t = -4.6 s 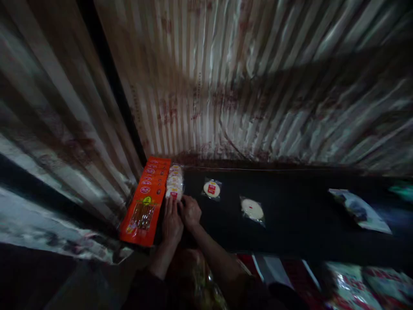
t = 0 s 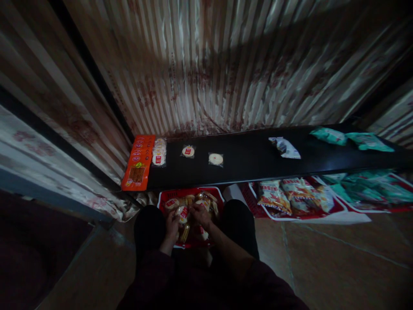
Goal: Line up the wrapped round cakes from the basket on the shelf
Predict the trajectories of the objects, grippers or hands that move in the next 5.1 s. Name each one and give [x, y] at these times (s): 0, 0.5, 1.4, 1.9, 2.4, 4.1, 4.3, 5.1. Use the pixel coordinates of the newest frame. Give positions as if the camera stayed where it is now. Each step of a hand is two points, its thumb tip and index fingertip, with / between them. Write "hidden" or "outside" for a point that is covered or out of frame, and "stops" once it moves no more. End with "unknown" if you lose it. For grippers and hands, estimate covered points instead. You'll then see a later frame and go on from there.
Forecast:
wrapped round white cake with red label: [183, 213] [183, 216] [188, 209] [190, 211] [189, 209] [180, 206] stops
left hand: [181, 213]/[178, 211] [180, 210]/[178, 209] [182, 208]/[181, 206] [187, 209]/[185, 206] [184, 208]/[183, 206] [182, 203]/[181, 203] [178, 204]/[178, 202] [175, 206]/[178, 203]
right hand: [189, 207]/[188, 210] [187, 208]/[188, 211] [194, 209]/[197, 213] [197, 208]/[195, 208] [194, 207]/[192, 207] [182, 211]/[181, 203] [181, 215]/[179, 204] [187, 209]/[185, 201]

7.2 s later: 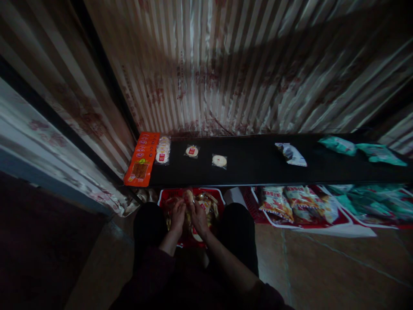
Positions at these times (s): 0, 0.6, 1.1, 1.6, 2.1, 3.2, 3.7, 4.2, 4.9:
wrapped round white cake with red label: [188, 198] [187, 200] [181, 198] [173, 193] [165, 182] [163, 168] [162, 165] [163, 162] [163, 161]
left hand: [185, 204]/[185, 201] [183, 206]/[182, 202] [176, 205]/[173, 197] [166, 199]/[166, 195] [158, 191]/[159, 185] [161, 182]/[161, 173] [165, 181]/[165, 172] [165, 178]/[165, 168] [164, 174]/[164, 167]
right hand: [191, 202]/[187, 200] [193, 203]/[189, 202] [187, 201]/[184, 203] [178, 195]/[177, 194] [171, 185]/[169, 184] [168, 170]/[167, 169] [168, 167]/[167, 165] [168, 164]/[168, 163] [168, 163]/[168, 161]

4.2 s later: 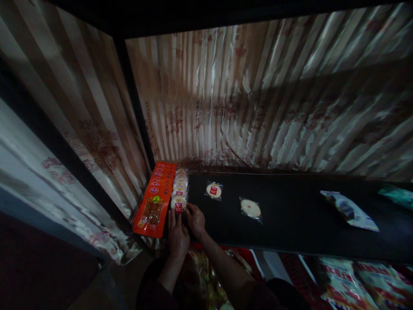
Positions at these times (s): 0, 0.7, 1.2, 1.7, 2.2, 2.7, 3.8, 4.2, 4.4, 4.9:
wrapped round white cake with red label: hidden hidden hidden hidden hidden hidden [201, 280] [206, 288] [209, 299] [212, 309]
left hand: [181, 227]/[181, 213] [179, 221]/[180, 210] [179, 219]/[179, 208] [180, 218]/[179, 208] [182, 231]/[182, 222] [192, 279]/[192, 258] outside/[205, 289] outside/[205, 291] outside/[208, 295] outside/[206, 299]
right hand: [186, 209]/[185, 205] [185, 206]/[185, 202] [186, 204]/[186, 198] [187, 205]/[187, 198] [194, 221]/[191, 213] [198, 271]/[190, 264] [206, 285]/[208, 282] [216, 298]/[220, 284] outside/[220, 298] outside

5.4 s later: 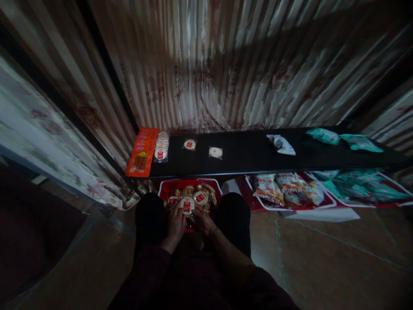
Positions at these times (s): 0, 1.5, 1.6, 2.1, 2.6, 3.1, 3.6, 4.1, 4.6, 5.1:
wrapped round white cake with red label: [187, 205] [177, 205] [177, 205] [179, 205] [179, 205] [180, 204] [184, 204] [187, 204] [187, 204] [183, 200]
left hand: [182, 215]/[185, 208] [176, 209]/[175, 204] [176, 209]/[175, 204] [177, 208]/[177, 204] [179, 208]/[178, 205] [181, 208]/[180, 205] [179, 204]/[181, 204] [184, 207]/[183, 204] [184, 208]/[183, 206] [181, 202]/[179, 202]
right hand: [192, 210]/[192, 205] [188, 211]/[185, 206] [189, 211]/[186, 206] [189, 211]/[188, 207] [190, 210]/[189, 205] [190, 207]/[188, 203] [186, 209]/[187, 204] [184, 210]/[184, 204] [190, 204]/[187, 203] [188, 199]/[185, 201]

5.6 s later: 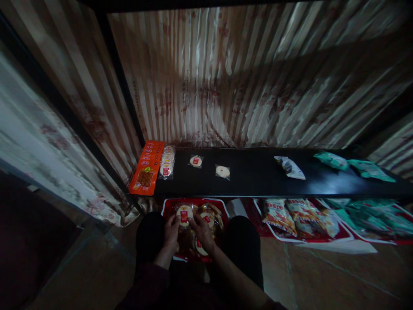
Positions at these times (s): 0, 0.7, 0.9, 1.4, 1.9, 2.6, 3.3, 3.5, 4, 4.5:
wrapped round white cake with red label: [185, 214] [177, 201] [176, 198] [172, 191] [170, 184] [167, 178] [166, 175] stops
left hand: [181, 214]/[179, 214] [173, 205]/[171, 202] [170, 203]/[169, 199] [165, 197]/[166, 192] [163, 194]/[163, 187] [165, 192]/[164, 182] [167, 190]/[167, 180] [167, 190]/[167, 179] [168, 183]/[170, 175] [169, 185]/[169, 177]
right hand: [189, 217]/[187, 215] [181, 205]/[180, 204] [180, 202]/[179, 200] [177, 196]/[176, 192] [175, 189]/[174, 187] [173, 182]/[172, 180] [171, 178]/[171, 178] [171, 178]/[171, 178] [171, 177]/[171, 178] [172, 178]/[174, 173]

